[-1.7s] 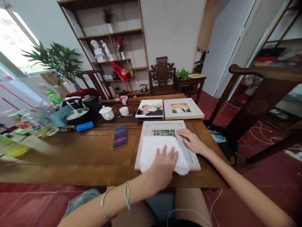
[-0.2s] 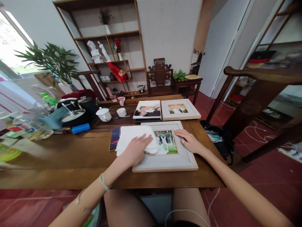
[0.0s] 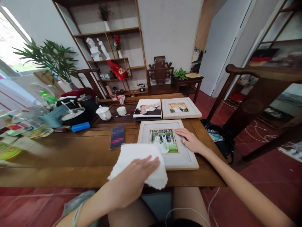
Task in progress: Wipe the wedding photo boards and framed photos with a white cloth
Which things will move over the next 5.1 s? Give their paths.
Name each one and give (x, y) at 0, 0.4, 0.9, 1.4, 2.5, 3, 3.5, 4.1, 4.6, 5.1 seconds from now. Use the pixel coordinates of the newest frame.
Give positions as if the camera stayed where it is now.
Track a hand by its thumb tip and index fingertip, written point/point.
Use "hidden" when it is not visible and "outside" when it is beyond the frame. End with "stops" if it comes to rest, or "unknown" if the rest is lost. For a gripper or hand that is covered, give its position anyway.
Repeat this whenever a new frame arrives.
white cleaning cloth: (140, 164) (157, 140) (161, 138) (156, 166) (130, 169) (134, 143) (159, 124) (175, 163) (159, 133) (162, 125)
left hand: (136, 175)/(161, 160) (156, 156)/(173, 144) (160, 150)/(171, 138) (163, 178)/(176, 163) (125, 182)/(148, 163) (135, 155)/(149, 139) (160, 134)/(171, 124) (187, 176)/(192, 161) (163, 141)/(171, 128) (164, 131)/(171, 127)

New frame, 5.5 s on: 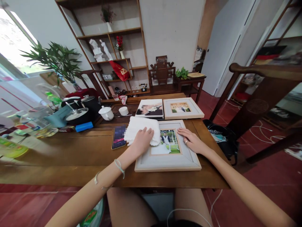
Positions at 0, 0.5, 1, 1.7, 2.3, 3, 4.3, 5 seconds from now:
white cleaning cloth: (142, 131) (144, 149) (141, 122) (149, 157) (146, 129) (147, 143) (152, 140) (165, 164)
left hand: (147, 137)/(154, 133) (146, 157)/(157, 146) (140, 131)/(149, 122) (149, 172)/(159, 152) (147, 138)/(154, 126) (148, 156)/(157, 138) (156, 151)/(163, 133) (169, 181)/(180, 159)

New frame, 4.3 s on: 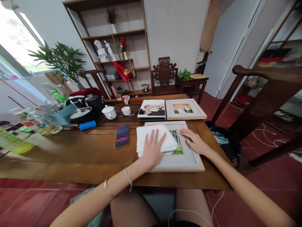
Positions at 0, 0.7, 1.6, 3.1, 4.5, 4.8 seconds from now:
white cleaning cloth: (155, 140) (168, 164) (181, 166) (146, 143) (148, 160) (149, 163)
left hand: (158, 151)/(166, 133) (172, 181)/(183, 159) (191, 182)/(194, 161) (149, 154)/(158, 141) (144, 178)/(164, 157) (143, 184)/(164, 159)
right hand: (187, 140)/(178, 134) (187, 140)/(178, 134) (187, 140)/(178, 134) (187, 140)/(178, 134) (187, 139)/(181, 131) (187, 138)/(188, 128)

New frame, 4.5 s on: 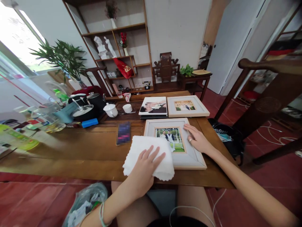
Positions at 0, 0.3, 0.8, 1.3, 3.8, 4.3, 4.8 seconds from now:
white cleaning cloth: (149, 158) (150, 161) (150, 160) (137, 150) (132, 153) stops
framed wedding photo with green lawn: (170, 140) (169, 140) (168, 140) (185, 145) (186, 103) (182, 103) (182, 102)
framed wedding photo with golden hall: (184, 106) (184, 106) (184, 106) (184, 106) hidden hidden (180, 142)
left hand: (144, 175)/(165, 155) (143, 181)/(165, 157) (144, 179)/(165, 155) (131, 165)/(151, 147) unknown
right hand: (189, 136)/(182, 128) (188, 136)/(190, 125) (190, 148)/(191, 138) (214, 156)/(214, 147) (202, 106)/(203, 105) (197, 106)/(196, 105) (200, 109)/(199, 107)

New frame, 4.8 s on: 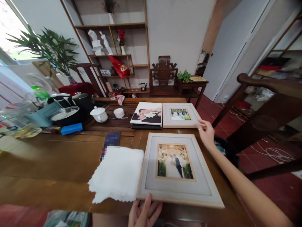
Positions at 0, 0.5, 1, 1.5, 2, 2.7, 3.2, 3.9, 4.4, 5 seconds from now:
white cleaning cloth: (118, 173) (118, 173) (116, 172) (119, 168) (128, 146) (140, 136) (137, 181) (143, 140) (142, 176) (147, 142)
framed wedding photo with golden hall: (175, 162) (173, 161) (172, 162) (172, 162) (165, 159) (160, 157) stops
left hand: (154, 197)/(145, 192) (149, 198)/(146, 188) (118, 205)/(127, 180) (106, 196)/(126, 168) (122, 170)/(132, 146) (137, 148)/(148, 133) (128, 210)/(149, 178) (141, 153)/(152, 139) (134, 203)/(153, 173) (148, 154)/(157, 139)
right hand: (198, 124)/(198, 120) (192, 159)/(187, 153) (195, 165)/(186, 157) (195, 162)/(187, 158) (188, 159)/(180, 152) (182, 156)/(174, 149) stops

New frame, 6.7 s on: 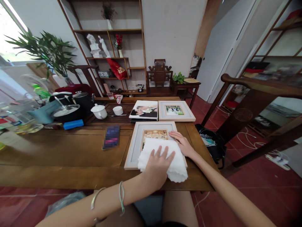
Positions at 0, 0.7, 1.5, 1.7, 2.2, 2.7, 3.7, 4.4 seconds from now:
white cleaning cloth: (163, 159) (164, 127) (132, 144) (133, 171) (140, 124) (137, 150) (145, 132) (149, 142)
left hand: (163, 167)/(174, 153) (165, 132)/(175, 125) (132, 152)/(146, 140) (131, 184)/(151, 160) (139, 133)/(147, 121) (136, 164)/(150, 147) (146, 140)/(154, 129) (148, 155)/(158, 138)

